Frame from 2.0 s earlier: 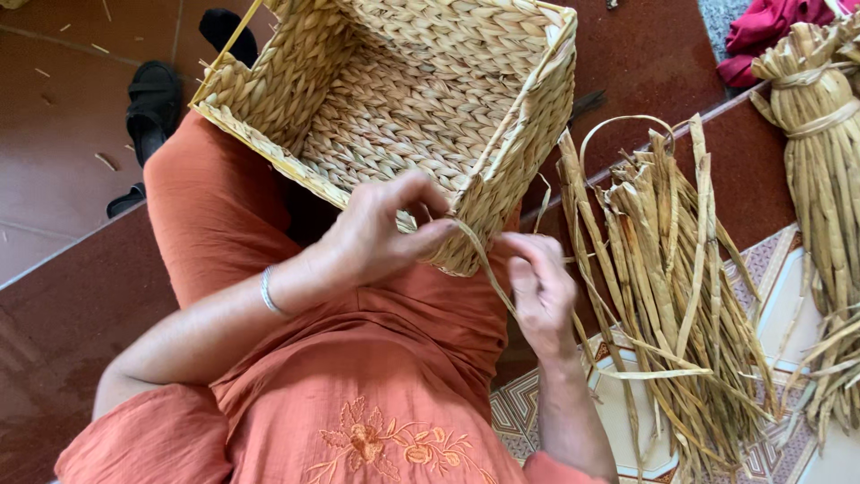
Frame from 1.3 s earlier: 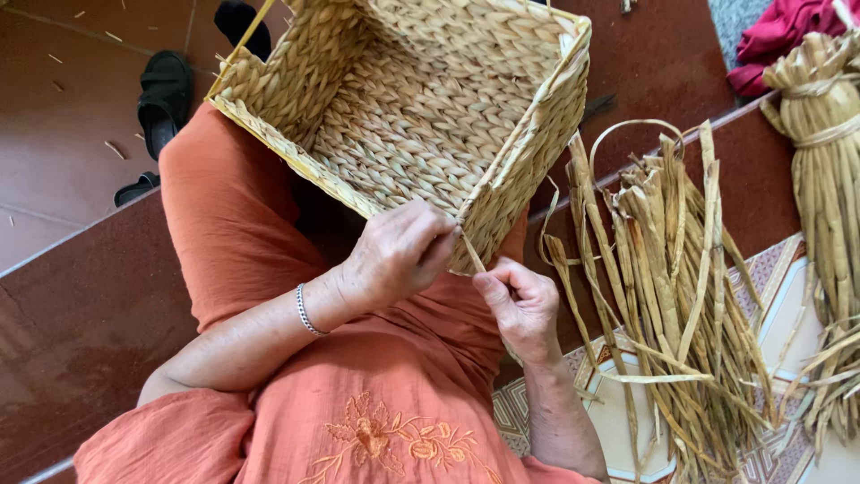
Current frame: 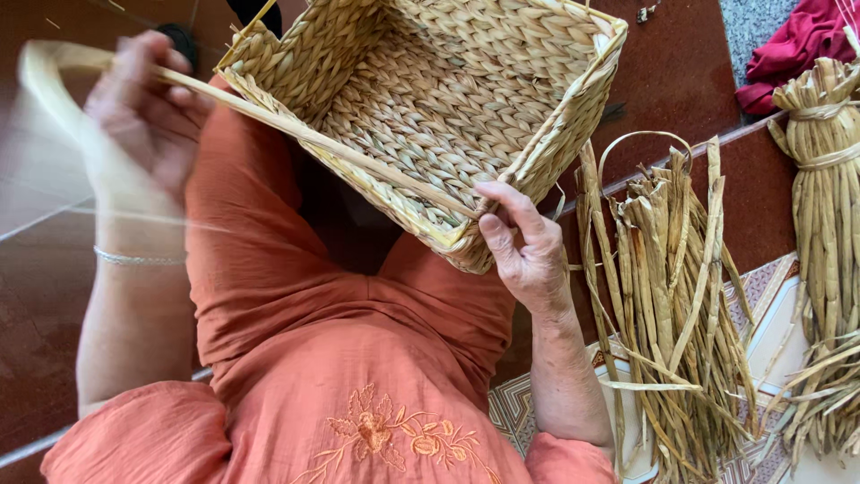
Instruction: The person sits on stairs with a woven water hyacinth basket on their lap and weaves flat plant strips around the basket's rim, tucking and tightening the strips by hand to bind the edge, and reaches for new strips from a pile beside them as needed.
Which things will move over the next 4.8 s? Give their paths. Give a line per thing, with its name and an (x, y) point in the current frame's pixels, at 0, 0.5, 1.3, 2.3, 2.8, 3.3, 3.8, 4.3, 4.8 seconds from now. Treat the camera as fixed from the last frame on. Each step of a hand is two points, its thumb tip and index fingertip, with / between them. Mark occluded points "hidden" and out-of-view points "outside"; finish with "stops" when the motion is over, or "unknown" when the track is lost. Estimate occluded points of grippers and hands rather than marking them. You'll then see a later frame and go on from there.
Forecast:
woven water hyacinth basket: (430, 114) (424, 122) (431, 113) (424, 115) (423, 106) (424, 106) (421, 108) (414, 113) (412, 113)
long flat water hyacinth strip: (148, 70) (143, 81) (256, 75) (429, 134) (411, 141) (462, 156) (511, 249) (537, 317) (499, 331)
left hand: (131, 42)/(156, 46) (64, 30)/outside (330, 124)/(339, 118) (460, 215)/(464, 185) (456, 208)/(468, 185) (462, 196)/(465, 185) (467, 216)/(475, 209) (451, 229)/(460, 216) (455, 236)/(453, 222)
right hand: (480, 221)/(486, 191) (465, 249)/(478, 231) (477, 239)/(476, 226) (474, 234)/(474, 225) (475, 244)/(497, 219) (500, 231)/(505, 226) (617, 341)/(613, 338) (613, 422)/(619, 428) (590, 361)/(594, 358)

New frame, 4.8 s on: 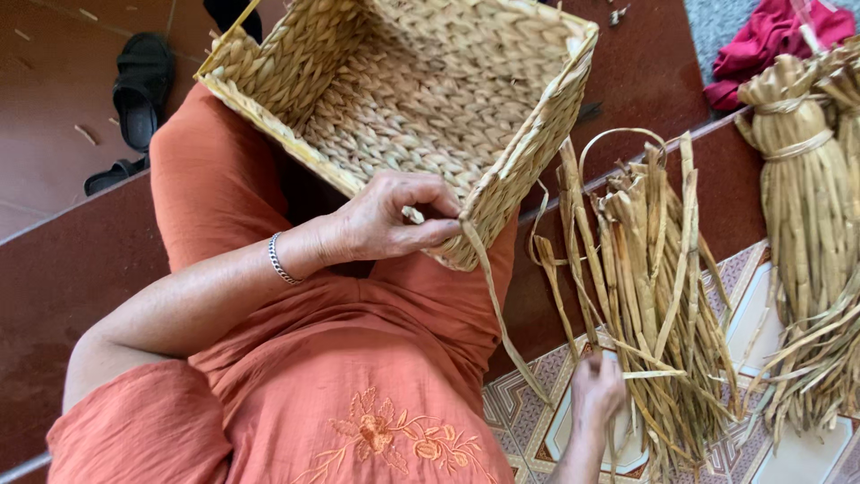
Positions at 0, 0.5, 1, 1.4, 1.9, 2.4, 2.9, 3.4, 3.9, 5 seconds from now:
woven water hyacinth basket: (408, 110) (416, 110) (410, 107) (405, 86) (406, 104) (412, 111) (411, 110) (412, 108) (415, 111) (410, 104)
long flat water hyacinth strip: (500, 320) (476, 269) (459, 267) (452, 260) (436, 299) (303, 192) (149, 100) (104, 115) hidden (392, 240)
left hand: (453, 229)/(451, 216) (459, 242)/(442, 239) (452, 233)/(448, 207) (463, 204)/(442, 202) (446, 265)/(456, 205) (318, 157)/(344, 159) (104, 67)/(106, 60) (29, 67)/(52, 67) unknown
right hand: (583, 350)/(587, 347) (468, 268)/(480, 281) (454, 280)/(462, 295) (449, 273)/(457, 291) (435, 319)/(445, 326) (457, 216)/(457, 195) (433, 253)/(459, 233) (434, 242)/(454, 231) (440, 240)/(459, 225) (442, 240)/(458, 225)

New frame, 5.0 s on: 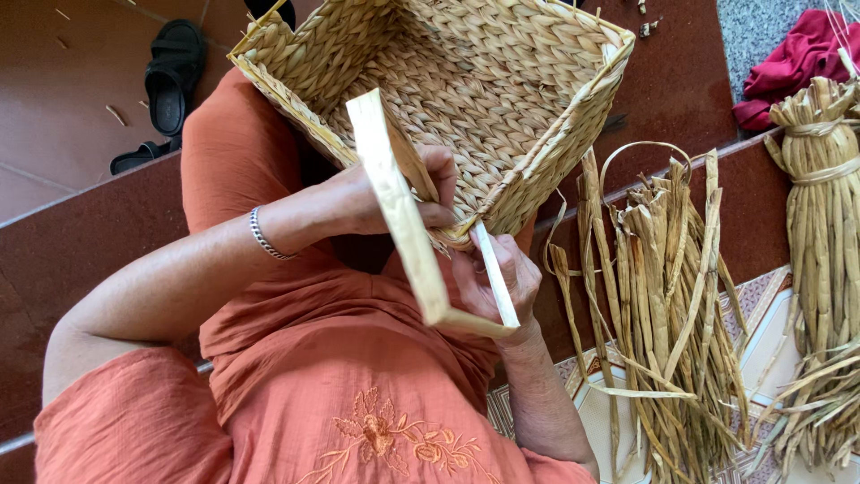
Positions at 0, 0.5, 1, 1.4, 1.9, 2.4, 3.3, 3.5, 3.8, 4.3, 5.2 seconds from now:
woven water hyacinth basket: (438, 108) (434, 110) (435, 104) (434, 107) (437, 109) (435, 109) (419, 109) (424, 109) (423, 118) (427, 111) (432, 119)
long flat water hyacinth strip: (410, 242) (351, 255) (388, 141) (284, 198) (468, 67) (394, 163) (525, 341) (509, 338) (497, 341) (481, 297) (354, 255)
left hand: (448, 222)/(440, 200) (454, 227)/(458, 210) (457, 224)/(454, 210) (457, 222)/(465, 205) (457, 206)/(461, 198) (454, 185)/(456, 181) (444, 240)/(447, 226) (450, 261)/(449, 229) (451, 262)/(443, 232) (451, 255)/(477, 213) (375, 215)/(403, 210)
right hand: (460, 245)/(477, 231) (446, 252)/(475, 242) (459, 254)/(479, 231) (468, 242)/(482, 227) (483, 240)/(489, 240) (487, 255)/(492, 249) (591, 429)/(587, 432) (565, 405)/(578, 407) (510, 306)/(509, 288) (471, 290)/(482, 307) (473, 224)/(478, 197)

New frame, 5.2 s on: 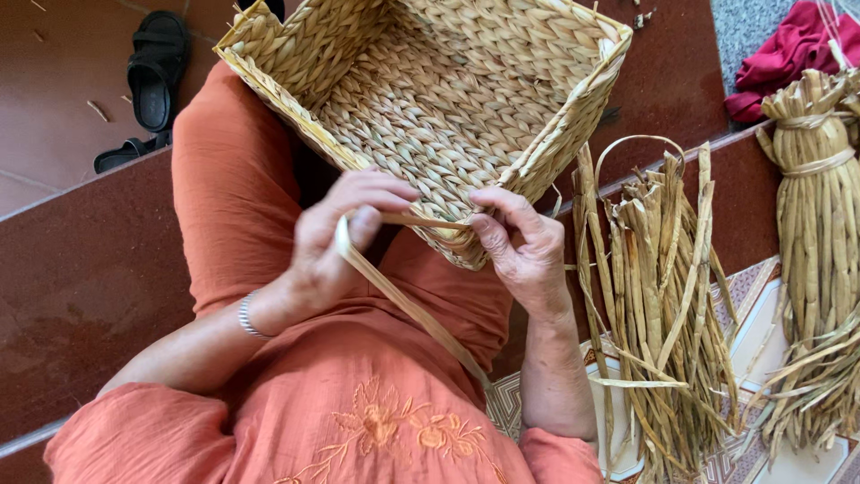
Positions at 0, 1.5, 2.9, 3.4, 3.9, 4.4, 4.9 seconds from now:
woven water hyacinth basket: (430, 110) (432, 110) (435, 101) (435, 100) (435, 100) (439, 103) (444, 84)
long flat water hyacinth strip: (352, 253) (48, 91) (379, 257) (480, 162) (572, 129) (454, 137) (425, 182)
left hand: (374, 211)/(402, 205) outside/(137, 28) (450, 215)/(448, 202) (459, 223)/(465, 209) (463, 221)/(458, 213) (461, 216)/(471, 199) (467, 188)/(470, 179)
right hand: (473, 218)/(478, 190) (452, 239)/(473, 229) (452, 239)/(477, 232) (456, 241)/(477, 230) (453, 234)/(481, 223) (477, 229)/(489, 218) (535, 234)/(533, 232)

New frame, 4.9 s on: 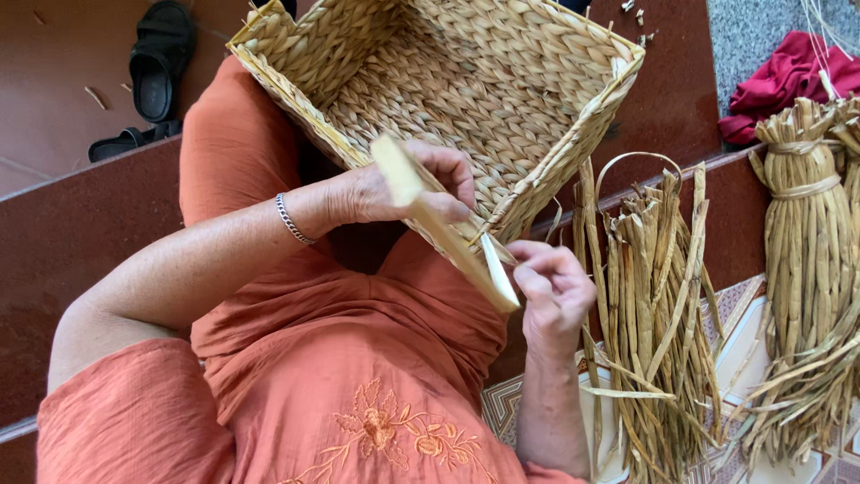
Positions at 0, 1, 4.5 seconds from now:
woven water hyacinth basket: (441, 113) (459, 109) (401, 28)
long flat water hyacinth strip: (417, 208) (533, 331) (462, 63)
left hand: (459, 218)/(463, 208) (468, 258)/(474, 236) (466, 62)/(476, 49)
right hand: (525, 265)/(524, 263) (602, 433)/(609, 432) unknown

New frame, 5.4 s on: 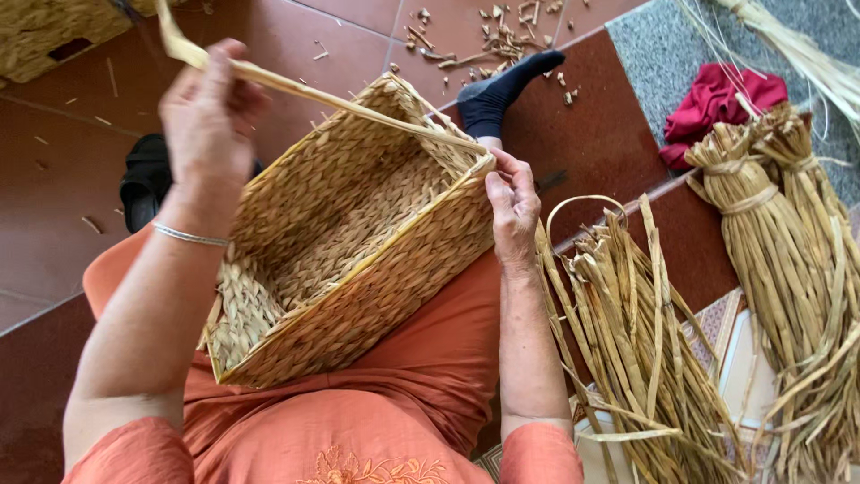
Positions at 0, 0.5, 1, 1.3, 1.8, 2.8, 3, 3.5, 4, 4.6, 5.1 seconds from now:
long flat water hyacinth strip: (262, 77) (262, 63) (273, 37) (281, 21) (411, 19) (471, 4) (424, 6) (475, 8) (485, 112) (526, 282) (507, 290)
left hand: (218, 45)/(235, 42) (180, 2)/outside unknown
right hand: (493, 173)/(493, 150) (488, 166)/(493, 154) (484, 167)/(492, 154) (484, 163)/(491, 154) (485, 168)/(495, 154) (475, 168)/(490, 161) (475, 171)/(488, 159) (489, 183)/(496, 184) (550, 274)/(556, 276) (589, 416)/(599, 413) (570, 418)/(584, 407)

